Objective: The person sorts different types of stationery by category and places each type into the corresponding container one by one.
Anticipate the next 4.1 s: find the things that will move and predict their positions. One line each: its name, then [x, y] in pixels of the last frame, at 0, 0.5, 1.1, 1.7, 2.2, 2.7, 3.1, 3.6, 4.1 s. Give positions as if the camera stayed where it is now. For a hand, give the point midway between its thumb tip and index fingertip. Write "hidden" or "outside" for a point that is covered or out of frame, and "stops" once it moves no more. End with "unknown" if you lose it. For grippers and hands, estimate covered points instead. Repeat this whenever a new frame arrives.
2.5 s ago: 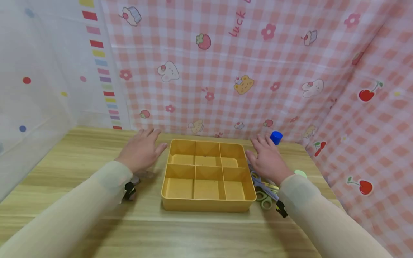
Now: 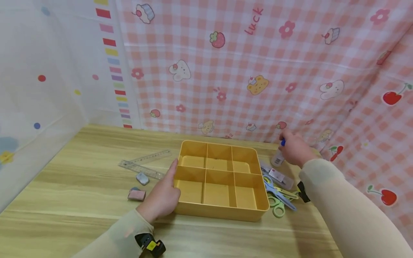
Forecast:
glue bottle with blue cap: [279, 154] [276, 145] [268, 136] [251, 140] [249, 146] [246, 152] [244, 155] [242, 156] [240, 157]
right hand: [275, 142] [272, 135] [264, 127] [251, 130] [245, 137] [242, 143] [239, 146] [237, 148] [236, 149]

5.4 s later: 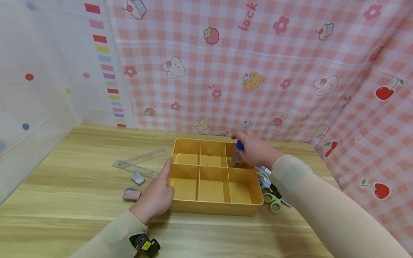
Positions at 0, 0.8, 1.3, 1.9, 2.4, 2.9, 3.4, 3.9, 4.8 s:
small light green bottle: hidden hidden hidden [307, 183] [307, 183] [301, 185] hidden hidden [295, 158]
right hand: [230, 144] [243, 129] [263, 135] [282, 160] [289, 173] [294, 178] [295, 178] [295, 177] [287, 153]

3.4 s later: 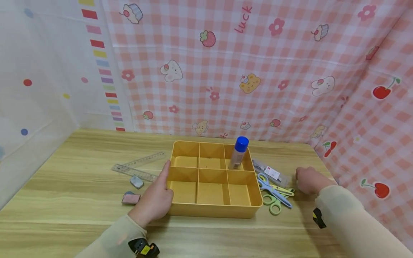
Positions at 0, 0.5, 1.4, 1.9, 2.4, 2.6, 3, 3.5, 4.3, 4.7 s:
small light green bottle: hidden hidden [293, 159] [275, 160] [255, 172] [252, 175] [248, 180] [243, 184] [240, 185] [239, 187]
right hand: [294, 178] [294, 178] [286, 154] [267, 153] [249, 164] [245, 168] [239, 174] [236, 181] [230, 186] [232, 188]

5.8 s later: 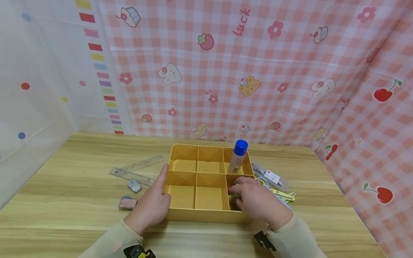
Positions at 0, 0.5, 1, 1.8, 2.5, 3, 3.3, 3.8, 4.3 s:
right hand: [230, 193] [230, 193] [230, 194] [230, 194] [230, 194] [230, 194] [229, 190] [245, 173] [259, 169]

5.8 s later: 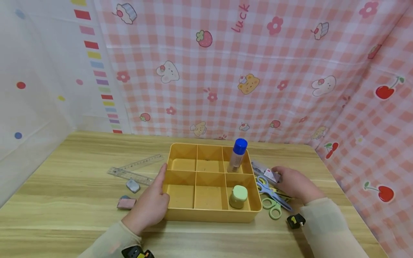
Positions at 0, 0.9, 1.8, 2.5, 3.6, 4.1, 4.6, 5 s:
clear plastic compass case with white label: [268, 173] [268, 173] [269, 172] [270, 167] [273, 148] [269, 144] [262, 142] [255, 142]
right hand: [268, 175] [269, 176] [271, 174] [272, 170] [274, 155] [271, 152] [263, 151] [257, 153]

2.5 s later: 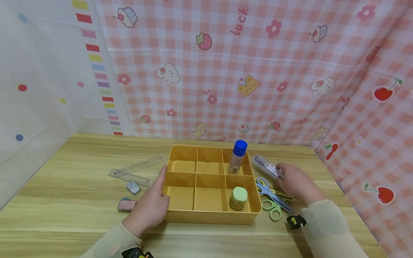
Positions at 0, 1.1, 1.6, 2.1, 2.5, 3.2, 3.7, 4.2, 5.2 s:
clear plastic compass case with white label: [270, 168] [273, 149] [269, 145] [262, 144] [255, 144] [239, 147] [228, 153] [219, 159] [217, 167]
right hand: [272, 171] [274, 156] [270, 153] [263, 153] [257, 154] [243, 157] [233, 162] [225, 168] [222, 172]

